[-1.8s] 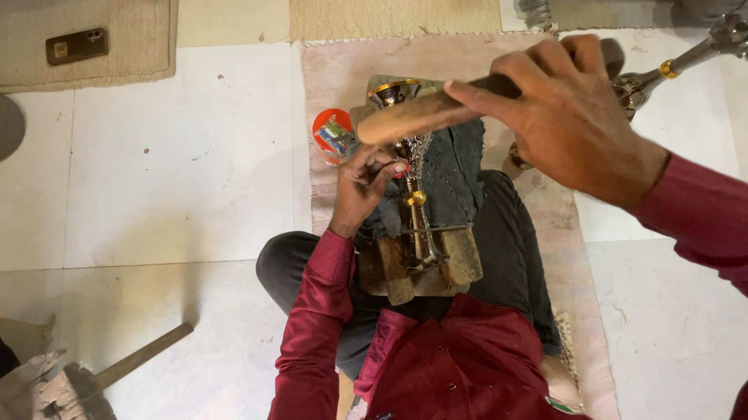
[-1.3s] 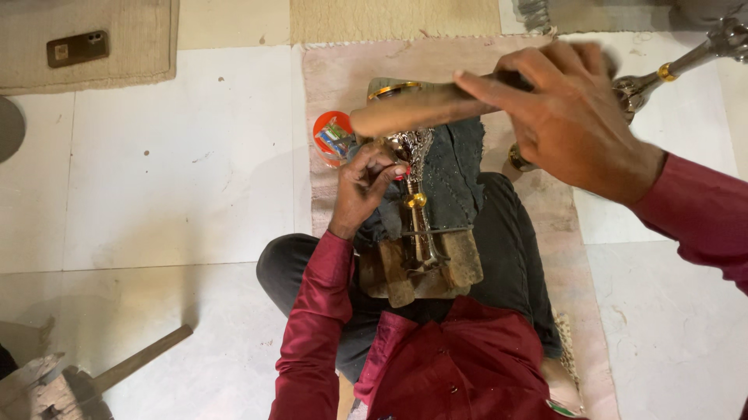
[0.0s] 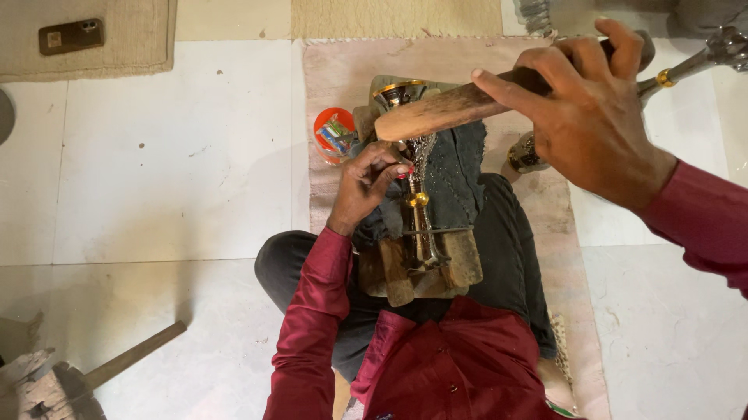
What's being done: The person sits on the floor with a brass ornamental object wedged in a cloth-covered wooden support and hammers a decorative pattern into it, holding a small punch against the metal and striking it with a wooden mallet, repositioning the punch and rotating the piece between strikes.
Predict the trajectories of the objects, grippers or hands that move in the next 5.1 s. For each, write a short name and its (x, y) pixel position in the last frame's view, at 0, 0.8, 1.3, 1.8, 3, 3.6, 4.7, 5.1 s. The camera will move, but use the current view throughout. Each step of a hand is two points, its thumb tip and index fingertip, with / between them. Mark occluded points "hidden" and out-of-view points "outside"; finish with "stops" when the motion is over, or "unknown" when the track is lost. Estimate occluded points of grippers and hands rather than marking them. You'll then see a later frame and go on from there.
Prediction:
flat wooden mallet stick: (514, 89) (496, 86) (498, 125) (514, 90) (480, 100) (517, 123) (501, 132) (518, 132)
small red-tipped punch: (394, 162) (402, 160) (381, 155) (377, 153) (361, 158) (407, 144) (406, 148) (415, 142)
left hand: (407, 164)/(403, 136) (410, 165)/(409, 156) (396, 155)/(382, 135) (402, 159)/(388, 147) (380, 153)/(355, 133) (411, 151)/(410, 132) stops
right hand: (531, 96)/(483, 76) (532, 115)/(511, 68) (524, 151)/(502, 112) (528, 103)/(479, 79) (523, 125)/(479, 84) (537, 138)/(511, 109) (532, 150)/(516, 109) (543, 152)/(519, 115)

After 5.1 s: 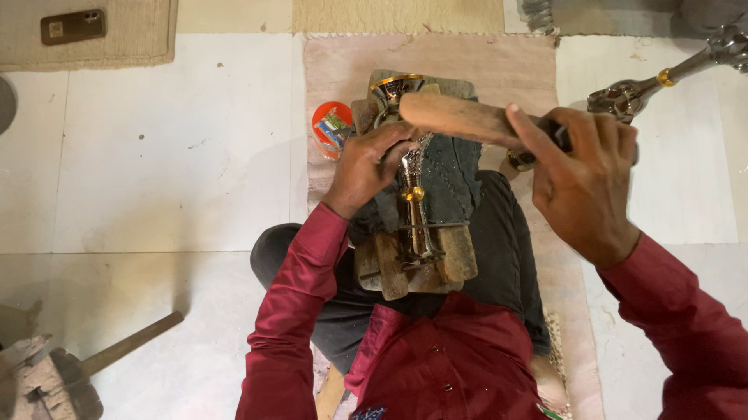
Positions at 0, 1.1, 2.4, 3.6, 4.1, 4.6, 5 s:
flat wooden mallet stick: (517, 128) (535, 92) (505, 99) (516, 78) (432, 103) (495, 77) (503, 83)
small red-tipped punch: (414, 138) (385, 136) (406, 135) (373, 137) (381, 137) (388, 138) (370, 132)
left hand: (411, 147)/(413, 129) (404, 138)/(386, 124) (406, 144)/(404, 129) (392, 133)/(372, 126) (394, 135)/(379, 127) (399, 131)/(380, 118) (386, 124)/(362, 105)
right hand: (541, 149)/(518, 111) (524, 104)/(490, 76) (543, 125)/(532, 79) (517, 88)/(480, 66) (444, 112)/(390, 99) (499, 94)/(437, 68) (528, 96)/(490, 63)

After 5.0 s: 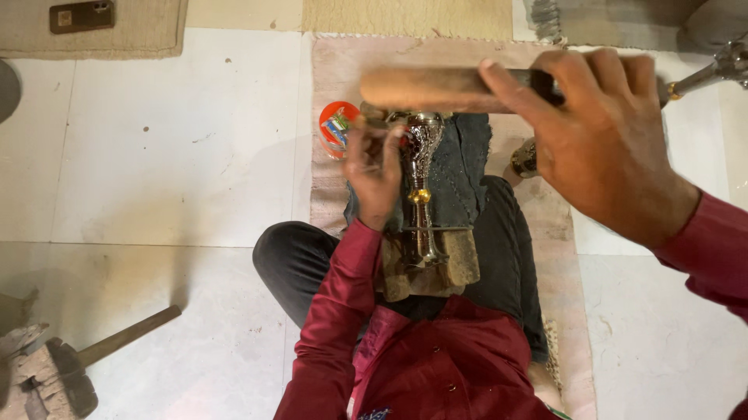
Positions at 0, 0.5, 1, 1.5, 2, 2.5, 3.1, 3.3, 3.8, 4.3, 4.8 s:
flat wooden mallet stick: (512, 90) (504, 152) (501, 171) (553, 178) (611, 203) (499, 181) (556, 186) (568, 197) (519, 174) (504, 146) (516, 116)
small red-tipped punch: (376, 133) (428, 115) (452, 147) (460, 150) (461, 146) (443, 141) (450, 148) (453, 148) (448, 131) (395, 129) (390, 143)
left hand: (393, 126)/(370, 106) (425, 131)/(436, 103) (437, 150)/(463, 142) (435, 147)/(464, 144) (436, 147)/(467, 138) (425, 143)/(450, 131) (413, 149)/(448, 139) (423, 146)/(452, 139) (425, 131)/(454, 121) (406, 142)/(401, 119) (402, 144)/(391, 136)
right hand: (536, 104)/(500, 70) (521, 185)/(521, 141) (513, 207)/(512, 166) (531, 203)/(567, 171) (541, 202)/(578, 176) (523, 217)/(517, 173) (532, 200)/(571, 175) (546, 198)/(580, 179) (536, 209)/(543, 165) (526, 180)/(517, 140) (547, 135)/(509, 107)

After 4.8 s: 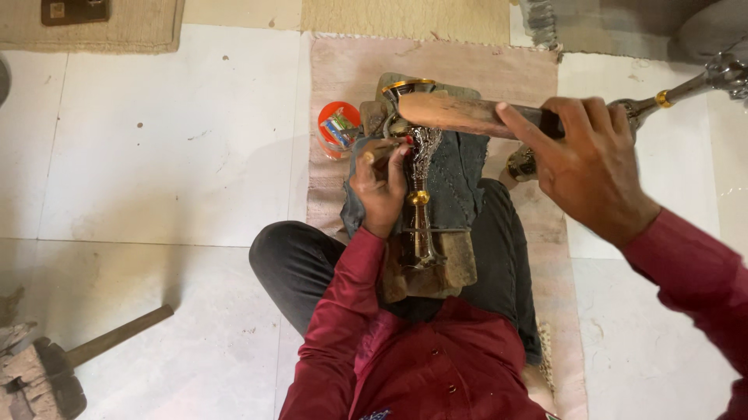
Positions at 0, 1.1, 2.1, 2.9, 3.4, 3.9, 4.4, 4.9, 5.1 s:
flat wooden mallet stick: (514, 120) (495, 94) (486, 107) (452, 116) (482, 111) (486, 110) (482, 111) (492, 115) (497, 125)
left hand: (400, 145)/(390, 138) (402, 147)/(393, 137) (404, 148)/(399, 141) (407, 147)/(402, 141) (410, 148)/(406, 136) (405, 146)/(403, 133) (406, 149)/(409, 139) (399, 140)/(391, 129) (401, 148)/(389, 135)
right hand: (544, 139)/(507, 111) (485, 112)/(424, 103) (507, 114)/(452, 97) (499, 123)/(465, 90) (509, 122)/(461, 102) (512, 119)/(466, 98) (511, 126)/(474, 99) (530, 142)/(504, 100) (523, 147)/(493, 111)

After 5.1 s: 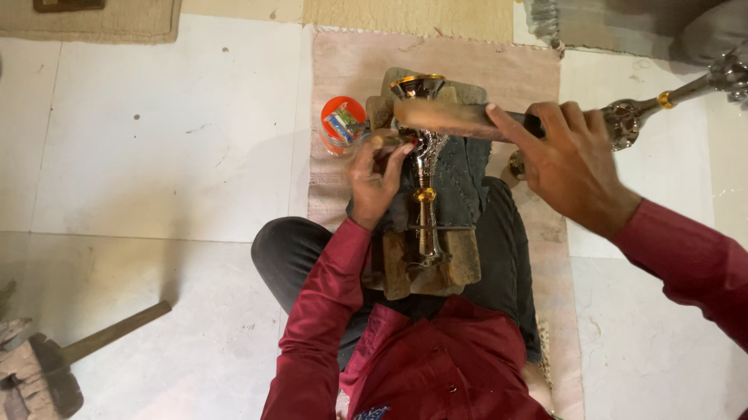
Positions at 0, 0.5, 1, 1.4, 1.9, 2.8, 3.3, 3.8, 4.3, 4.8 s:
flat wooden mallet stick: (500, 124) (453, 78) (447, 112) (430, 110) (468, 102) (474, 108) (461, 122) (466, 123) (504, 115) (491, 164)
right hand: (526, 146)/(497, 110) (503, 109)/(470, 65) (480, 114)/(426, 100) (489, 118)/(427, 97) (496, 117)/(435, 94) (503, 120)/(459, 100) (501, 130)/(472, 98) (508, 129)/(481, 94) (534, 129)/(502, 102) (506, 189)/(506, 148)

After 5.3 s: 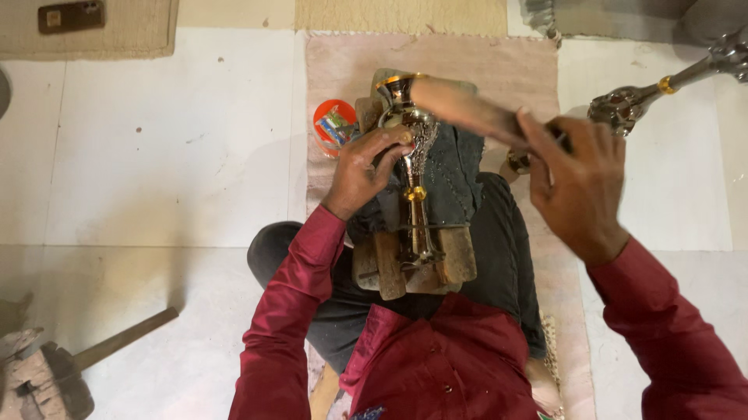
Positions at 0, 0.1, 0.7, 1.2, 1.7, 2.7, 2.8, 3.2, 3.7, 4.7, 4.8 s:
flat wooden mallet stick: (512, 126) (517, 117) (507, 147) (518, 156) (502, 144) (484, 133) (485, 134) (477, 128) (483, 136) stops
small red-tipped punch: (406, 139) (405, 141) (414, 145) (425, 150) (404, 135) (399, 144) (399, 144) (399, 144) (401, 143) (405, 143) hidden
left hand: (406, 149)/(406, 133) (405, 150)/(406, 133) (407, 154)/(422, 136) (409, 158)/(429, 137) (408, 149)/(407, 130) (406, 149)/(406, 135) (406, 150)/(407, 137) (406, 149)/(407, 141) stops
right hand: (530, 155)/(527, 114) (530, 155)/(539, 108) (531, 171)/(530, 131) (537, 180)/(543, 146) (519, 177)/(517, 134) (510, 160)/(499, 120) (512, 159)/(493, 124) (507, 160)/(492, 122) (513, 156)/(491, 125) (508, 158)/(496, 122) (510, 159)/(497, 125)

